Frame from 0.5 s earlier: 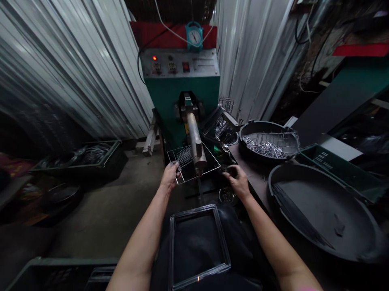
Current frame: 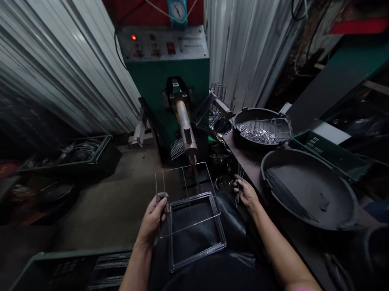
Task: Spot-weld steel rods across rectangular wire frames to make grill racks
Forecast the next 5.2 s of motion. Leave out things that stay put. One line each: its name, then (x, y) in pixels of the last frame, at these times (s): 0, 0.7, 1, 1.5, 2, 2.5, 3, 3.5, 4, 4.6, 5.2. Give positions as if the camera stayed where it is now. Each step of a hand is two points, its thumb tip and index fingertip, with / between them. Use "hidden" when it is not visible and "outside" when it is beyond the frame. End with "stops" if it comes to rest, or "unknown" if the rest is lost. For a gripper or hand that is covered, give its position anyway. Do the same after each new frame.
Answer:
rectangular wire frame with cross rods: (187, 200) (178, 203) (181, 204) (183, 204) (183, 202) (183, 201) (181, 201) (181, 175) (179, 157) (175, 155) hidden
small bunch of thin steel rods: (239, 183) (226, 176) (210, 228) (206, 225) (208, 219) (209, 218) (207, 217) (220, 166) hidden hidden (217, 172)
left hand: (167, 198)/(168, 196) (157, 204)/(158, 202) (161, 204)/(163, 201) (162, 204)/(164, 201) (164, 201)/(165, 199) (163, 200)/(165, 198) (163, 200)/(164, 198) (163, 172)/(164, 172) (161, 157)/(161, 156) (158, 156)/(158, 157) (176, 175)/(174, 175)
right hand: (237, 180)/(237, 177) (223, 197)/(221, 192) (212, 232)/(202, 210) (211, 227)/(201, 212) (210, 223)/(201, 210) (210, 221)/(200, 208) (209, 222)/(200, 208) (210, 169)/(209, 163) (191, 154)/(194, 155) (193, 152)/(194, 154) (212, 175)/(211, 176)

